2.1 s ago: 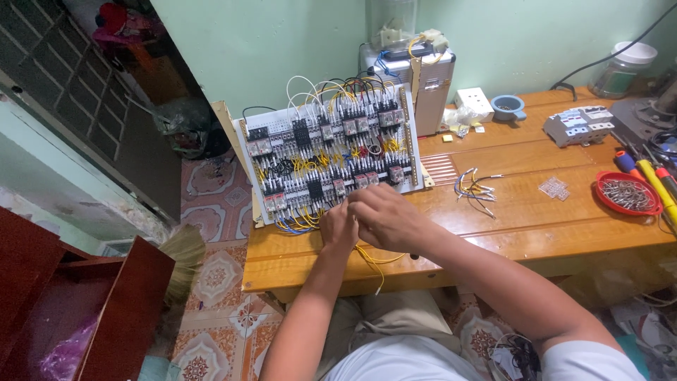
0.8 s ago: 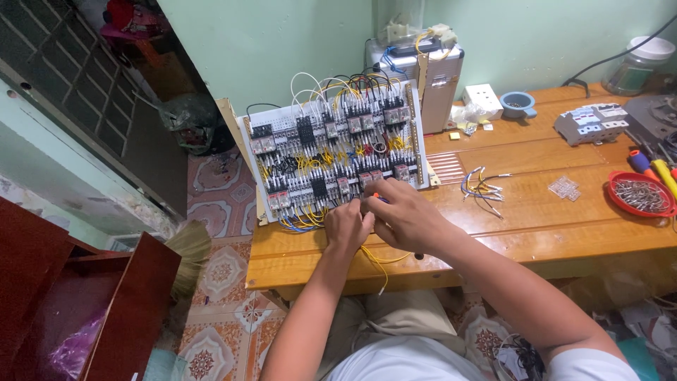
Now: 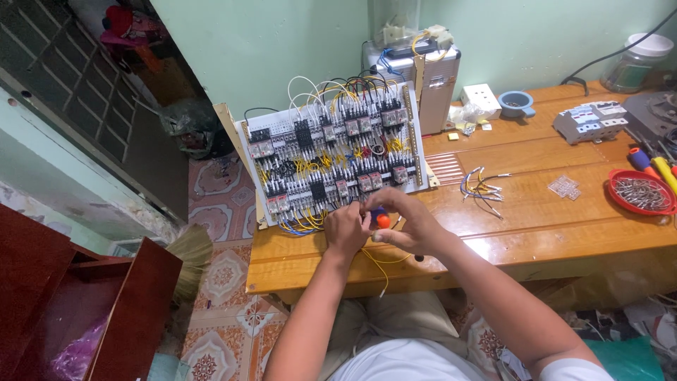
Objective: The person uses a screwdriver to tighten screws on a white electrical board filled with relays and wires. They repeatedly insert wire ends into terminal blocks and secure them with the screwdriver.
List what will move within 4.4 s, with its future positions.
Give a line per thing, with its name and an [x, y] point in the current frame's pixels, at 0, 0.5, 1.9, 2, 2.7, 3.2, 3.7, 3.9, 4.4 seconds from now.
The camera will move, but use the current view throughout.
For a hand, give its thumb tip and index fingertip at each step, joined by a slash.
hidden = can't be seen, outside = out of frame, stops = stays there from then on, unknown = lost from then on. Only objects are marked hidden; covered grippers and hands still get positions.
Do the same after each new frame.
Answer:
orange and blue screwdriver: [378, 216] [384, 212] [377, 213] [384, 224] [555, 200] [562, 200] [518, 196] [439, 210] [412, 201]
short jumper wire with ferrules: hidden hidden hidden hidden [449, 182] [483, 172] hidden hidden hidden
black wire with white ferrule: hidden hidden hidden hidden [386, 210] [386, 210] [386, 210] [386, 210] [386, 196]
left hand: [368, 216]/[361, 217] [368, 213]/[362, 218] [366, 218]/[361, 216] [362, 215]/[362, 216] [450, 190]/[444, 192] [486, 178]/[472, 186] [367, 190]/[375, 196] [375, 199]/[375, 204] [387, 208]/[380, 207]
right hand: [371, 233]/[374, 210] [386, 224]/[373, 206] [381, 233]/[373, 214] [390, 248]/[382, 228] [562, 219]/[553, 227] [575, 220]/[570, 221] [515, 209]/[518, 191] [429, 220]/[432, 205] [409, 214]/[412, 200]

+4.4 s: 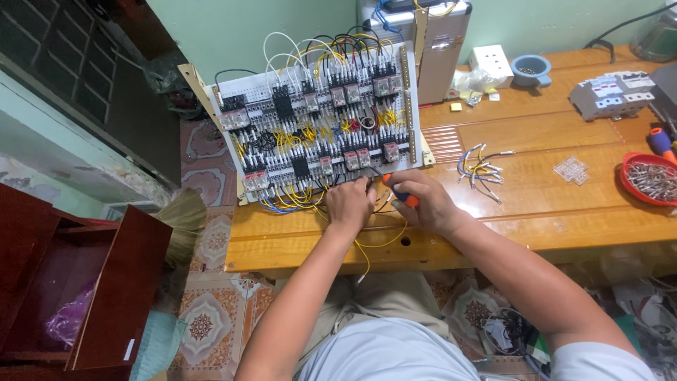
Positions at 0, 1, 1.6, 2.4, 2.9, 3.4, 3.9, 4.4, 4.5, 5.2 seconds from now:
orange and blue screwdriver: [396, 188] [374, 197] [366, 188] [356, 197] [366, 193] [364, 192] [374, 202] stops
black wire with white ferrule: [372, 177] [358, 183] hidden hidden hidden hidden hidden hidden hidden hidden
long dark wire with white ferrule: [381, 210] hidden hidden hidden hidden hidden hidden hidden hidden [355, 189]
left hand: [374, 189]/[367, 187] [359, 187]/[354, 186] [360, 191]/[349, 182] [361, 190]/[354, 198] [360, 192]/[352, 193] [366, 204]/[358, 199] [364, 193]/[357, 201] [362, 198]/[354, 204] [363, 199]/[354, 205] [362, 191]/[352, 189]
right hand: [392, 203]/[396, 188] [374, 214]/[372, 203] [357, 212]/[347, 204] [357, 217]/[350, 209] [360, 209]/[351, 199] [353, 220]/[349, 210] [362, 223]/[370, 196] [362, 223]/[363, 197] [368, 222]/[359, 198] [368, 219]/[374, 195]

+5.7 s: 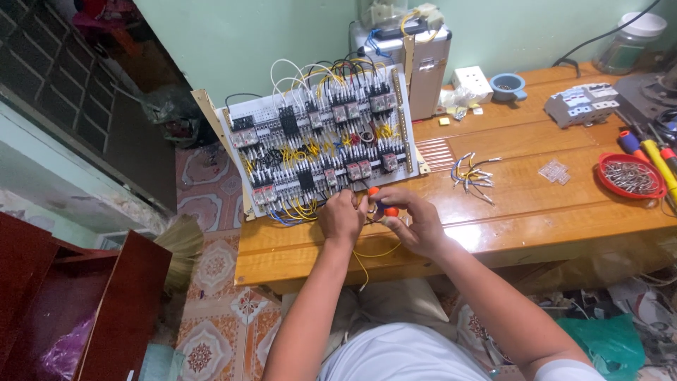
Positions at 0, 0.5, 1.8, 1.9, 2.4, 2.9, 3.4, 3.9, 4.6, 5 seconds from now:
right hand: [383, 217]/[382, 198] [377, 219]/[385, 199] [376, 222]/[383, 201] [374, 221]/[380, 203] [374, 223]/[379, 205] [371, 222]/[378, 205] [379, 219]/[382, 203] [375, 229]/[378, 213] [377, 229]/[380, 213] [373, 223]/[372, 210]

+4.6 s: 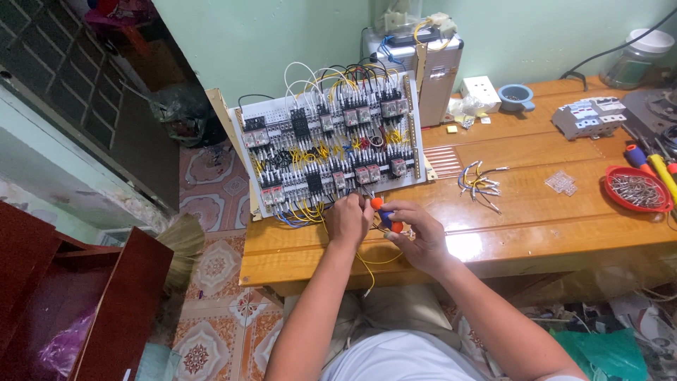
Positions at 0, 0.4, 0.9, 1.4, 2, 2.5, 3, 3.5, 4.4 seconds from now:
orange and blue screwdriver: [384, 215] [382, 210] [362, 209] [364, 204] [363, 198] [364, 200] [368, 210] [375, 204] [377, 203]
left hand: [368, 204]/[362, 211] [368, 204]/[363, 211] [366, 209]/[362, 209] [364, 207]/[361, 208] [365, 207]/[361, 207] [364, 208]/[362, 209] [374, 216]/[367, 213] [378, 213]/[366, 215] [378, 210]/[367, 215]
right hand: [386, 233]/[389, 217] [382, 226]/[382, 214] [361, 220]/[367, 214] [369, 210]/[362, 198] [368, 213]/[360, 202] [362, 217]/[360, 210] [371, 218]/[355, 218] [385, 212]/[367, 201] [386, 211]/[370, 199]

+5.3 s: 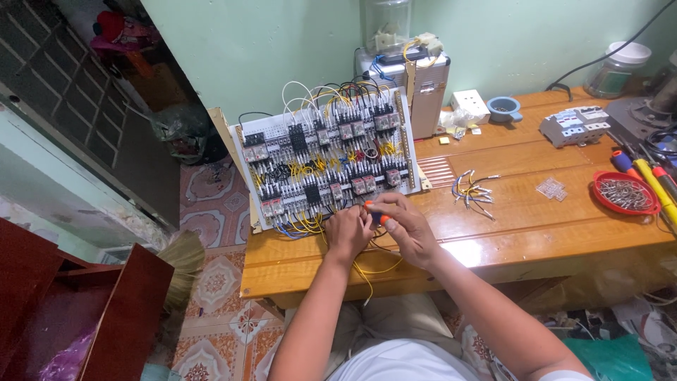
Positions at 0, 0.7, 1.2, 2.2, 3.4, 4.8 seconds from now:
orange and blue screwdriver: [376, 213] [369, 216] [371, 219] [571, 206] [567, 204] [380, 214]
left hand: [371, 218]/[364, 225] [371, 224]/[362, 224] [372, 227]/[363, 222] [427, 205]/[425, 213] [433, 193]/[432, 188] [353, 213]/[348, 213]
right hand: [387, 220]/[370, 206] [368, 232]/[359, 218] [370, 233]/[365, 224] [559, 220]/[563, 217] [572, 218]/[579, 215] [374, 224]/[377, 216]

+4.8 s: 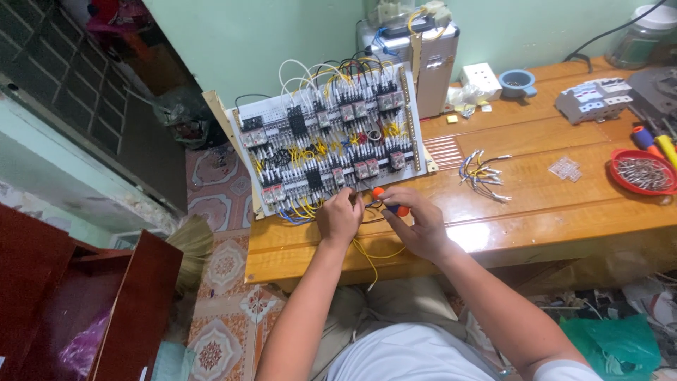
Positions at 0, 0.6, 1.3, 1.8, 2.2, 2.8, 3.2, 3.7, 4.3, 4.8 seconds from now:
orange and blue screwdriver: [387, 200] [382, 211] [363, 196] [364, 194] [370, 191] [362, 199] [367, 205] [374, 206] stops
left hand: [359, 198]/[355, 198] [364, 202]/[357, 206] [359, 207]/[356, 205] [358, 206]/[355, 208] [359, 203]/[356, 209] [363, 206]/[358, 208] [367, 207]/[359, 213] [367, 206]/[357, 214] [374, 205]/[358, 215] [373, 207]/[358, 214]
right hand: [381, 211]/[384, 202] [376, 225]/[377, 223] [364, 211]/[368, 210] [361, 211]/[358, 204] [366, 208]/[361, 201] [358, 213]/[359, 209] [372, 208]/[355, 202] [374, 212]/[360, 203] [382, 209]/[372, 198] [380, 216]/[371, 204]

